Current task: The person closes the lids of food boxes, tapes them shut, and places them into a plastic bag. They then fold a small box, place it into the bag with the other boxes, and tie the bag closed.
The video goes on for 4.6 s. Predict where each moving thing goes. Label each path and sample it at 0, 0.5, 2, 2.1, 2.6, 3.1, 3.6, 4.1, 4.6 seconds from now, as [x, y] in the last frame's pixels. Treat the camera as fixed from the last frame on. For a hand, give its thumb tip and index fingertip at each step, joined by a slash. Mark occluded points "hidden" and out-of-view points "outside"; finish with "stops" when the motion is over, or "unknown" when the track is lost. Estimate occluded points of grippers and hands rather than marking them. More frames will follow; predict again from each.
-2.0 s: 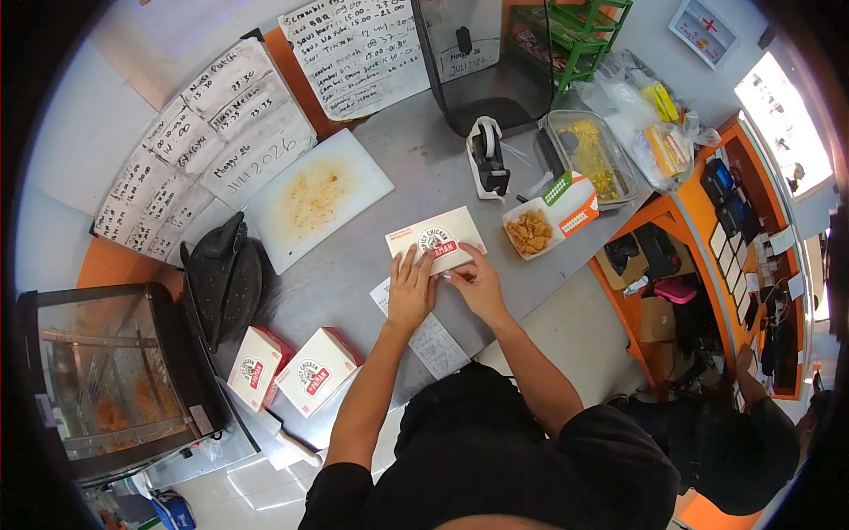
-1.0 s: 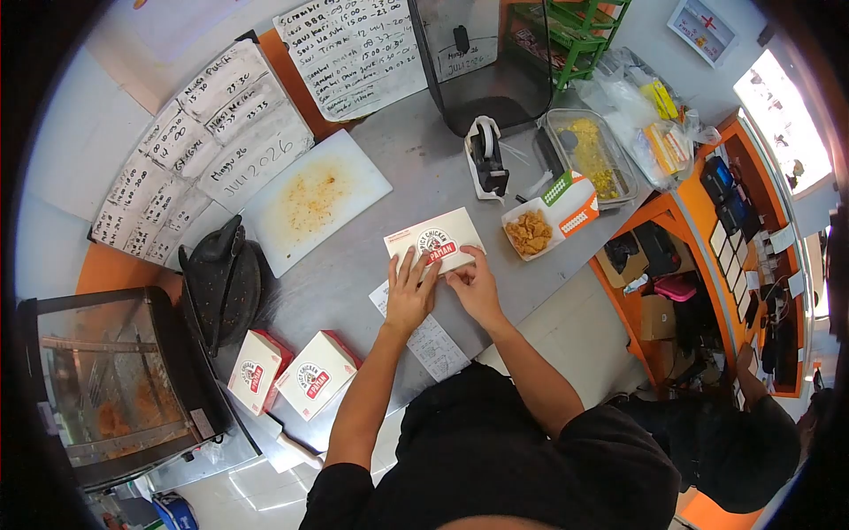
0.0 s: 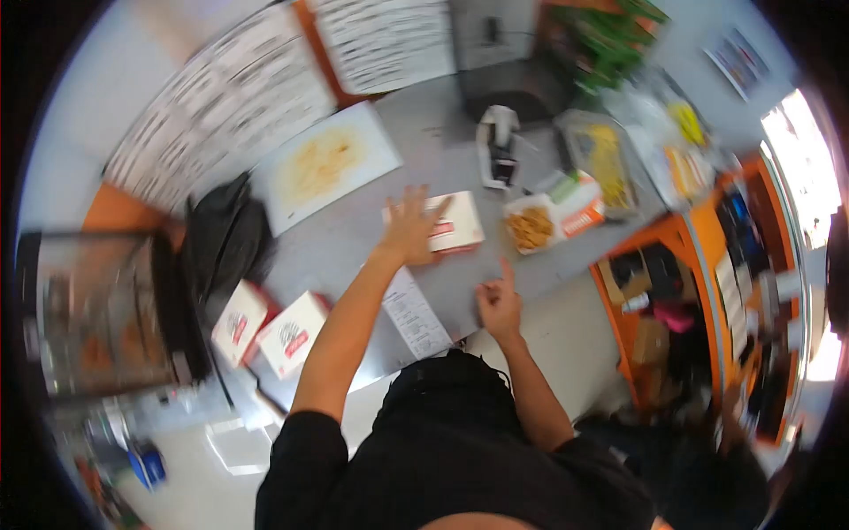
red and white chicken box: [438, 224] [273, 292] [243, 324] stops
red and white chicken box: [243, 322] [243, 322] [204, 317] [217, 317] stops
small yellow, orange and white snack box: [549, 216] [549, 216] [549, 216] [549, 216] [549, 216] [547, 207] [414, 260] [412, 250] [418, 262]
white paper receipt: [413, 311] [413, 311] [398, 306] [398, 306] [410, 301] [434, 281] [434, 303] stops
left hand: [437, 252]/[449, 198] [289, 324]/[262, 265] [215, 335]/[185, 293] [219, 336]/[192, 293] [424, 329]/[408, 288] [448, 311]/[427, 263] [420, 303]/[375, 253] [401, 233]/[380, 234] [378, 268]/[388, 242]
right hand: [482, 289]/[507, 259] [482, 290]/[491, 272] [373, 282]/[381, 262] [375, 277]/[381, 262] [427, 261]/[439, 241] [515, 233]/[576, 208] [436, 292]/[437, 219] [419, 232]/[427, 209] [452, 241]/[434, 224]

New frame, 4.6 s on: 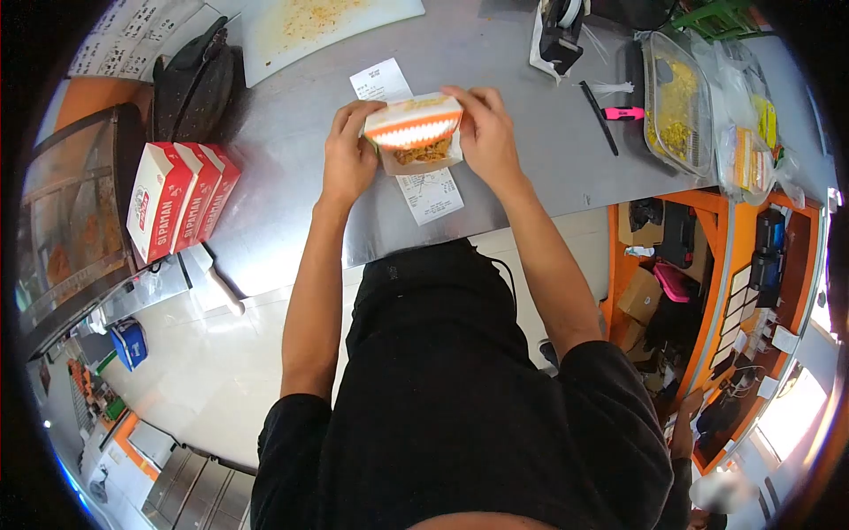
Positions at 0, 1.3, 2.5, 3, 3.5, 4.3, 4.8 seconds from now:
small yellow, orange and white snack box: [417, 134] [441, 143] [432, 140] [439, 146] [439, 147] [451, 145] [439, 136]
left hand: [361, 133]/[380, 101] [452, 155]/[424, 110] [452, 148]/[414, 104] [458, 158]/[419, 106] [455, 172]/[419, 113] [460, 167]/[457, 113] [434, 174]/[425, 129]
right hand: [470, 116]/[450, 89] [461, 164]/[467, 151] [450, 160]/[475, 145] [413, 192]/[430, 176] [421, 186]/[433, 178] [477, 163]/[483, 144] [477, 166]/[474, 145]

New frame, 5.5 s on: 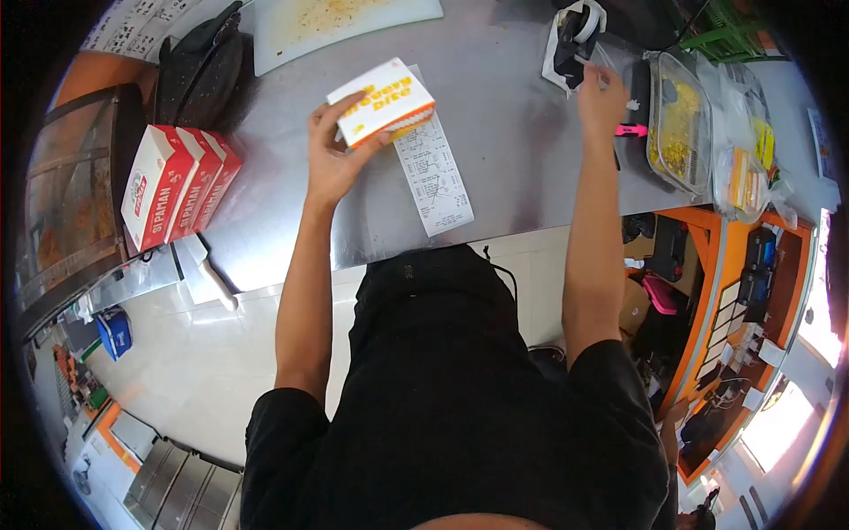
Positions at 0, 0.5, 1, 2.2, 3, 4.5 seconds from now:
small yellow, orange and white snack box: [382, 103] [392, 108] hidden [390, 105] [393, 122] [124, 193]
white paper receipt: [428, 159] [428, 159] [428, 159] [428, 159] [428, 159] [373, 131]
right hand: [586, 65]/[604, 68] [584, 50]/[584, 58] [596, 52]/[589, 54] [419, 146]/[424, 142] [399, 144]/[428, 152] [390, 208]/[395, 176]

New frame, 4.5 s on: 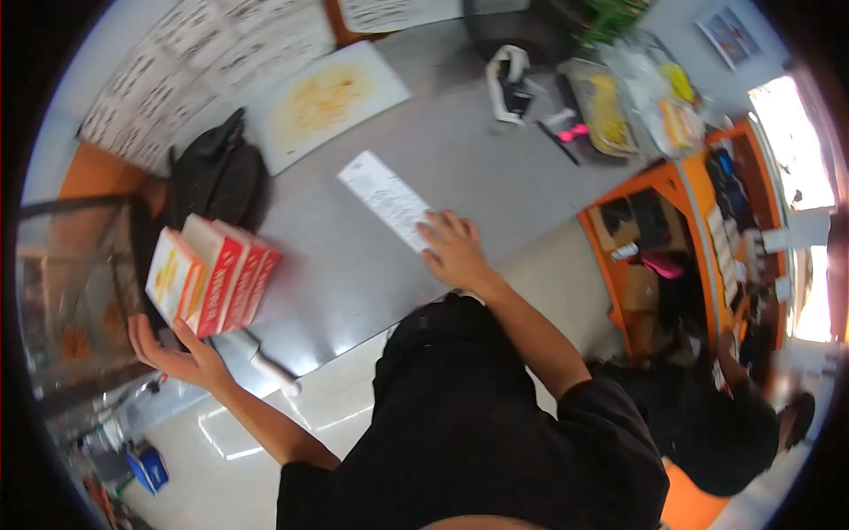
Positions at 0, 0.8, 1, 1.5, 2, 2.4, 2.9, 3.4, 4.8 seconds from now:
white paper receipt: [390, 200] [509, 161] [507, 162] [499, 158] stops
black pen: [558, 143] [558, 134] [521, 141] [515, 175] [510, 180] [462, 170] [406, 151] stops
pink highlighter: [573, 132] [573, 132] [573, 132] [573, 132] [504, 132] [496, 145] stops
clear plastic bag: hidden hidden hidden hidden hidden hidden [646, 69] [650, 66] [698, 36]
left hand: [173, 316]/[132, 317] [527, 187]/[509, 148] [522, 185]/[508, 146] [524, 176]/[516, 146] [516, 181]/[517, 173] [468, 174]/[465, 167] [427, 150]/[409, 149] [656, 81]/[654, 76] [664, 85]/[651, 77]
right hand: [426, 254]/[423, 227] [572, 158]/[573, 152] [545, 161]/[545, 154] [545, 173]/[536, 164] [517, 143]/[510, 130] [563, 133]/[564, 108] [666, 75]/[667, 71] [657, 68]/[653, 67] unknown

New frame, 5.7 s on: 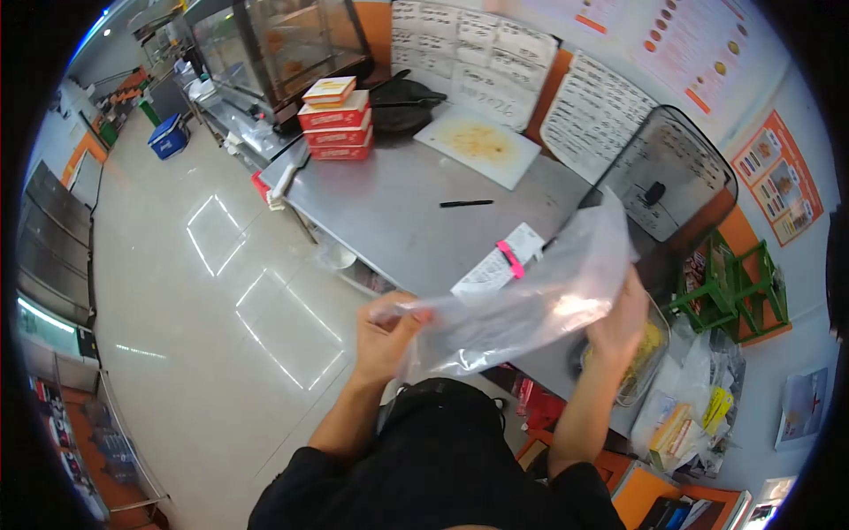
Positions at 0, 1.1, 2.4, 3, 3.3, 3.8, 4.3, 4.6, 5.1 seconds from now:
small yellow, orange and white snack box: [330, 91] [325, 88] [434, 165] stops
clear plastic bag: [524, 307] [345, 230] [321, 178] [305, 192] [309, 198] [323, 196] [329, 199] [335, 197] [337, 197]
left hand: [424, 315]/[426, 312] [312, 203]/[314, 215] [288, 173]/[278, 173] [279, 164]/[293, 153] [279, 186]/[305, 175] [288, 195]/[298, 184] [302, 189]/[312, 179] [299, 201]/[311, 172] [296, 203]/[308, 184]
right hand: [628, 259]/[604, 239] [324, 105]/[332, 74] [360, 182]/[355, 180] [365, 211]/[371, 201] [343, 201]/[355, 183] [345, 206]/[364, 185] [348, 201]/[348, 199] [358, 204]/[375, 195] [353, 212]/[386, 180]

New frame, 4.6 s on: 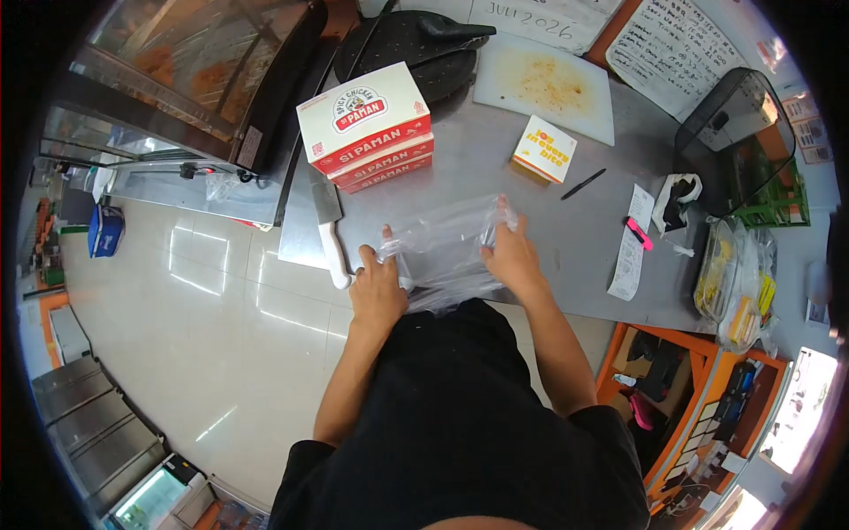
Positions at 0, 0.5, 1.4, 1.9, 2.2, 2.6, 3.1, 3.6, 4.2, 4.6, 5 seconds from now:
red and white chicken box: [379, 158] [379, 158] [379, 158] [379, 158] [379, 158] [379, 158] [368, 135] [310, 206] [439, 265] stops
red and white chicken box: [363, 117] [363, 117] [332, 172] [433, 257] [433, 259] [429, 255] [429, 255] hidden hidden hidden hidden
clear plastic bag: [444, 252] [442, 247] [451, 265] [441, 259] [440, 263] [428, 255] [423, 253] [437, 303] [402, 284] [415, 269] [428, 257]
left hand: [399, 285]/[385, 236] [391, 286]/[383, 247] [395, 274]/[400, 236] [386, 280]/[389, 232] [372, 284]/[376, 237] [360, 277]/[366, 230] [343, 268]/[336, 259] [342, 263]/[342, 257] [290, 291]/[330, 281] [292, 269]/[329, 227] [324, 285]/[358, 256]
right hand: [488, 252]/[498, 225] [482, 261]/[500, 197] [372, 234]/[309, 106] [443, 290]/[403, 238] [456, 298]/[435, 239] [523, 266]/[496, 230] [382, 171]/[325, 130] [359, 289]/[269, 134] [474, 303]/[422, 251] [548, 277]/[531, 241] [405, 154]/[360, 111]

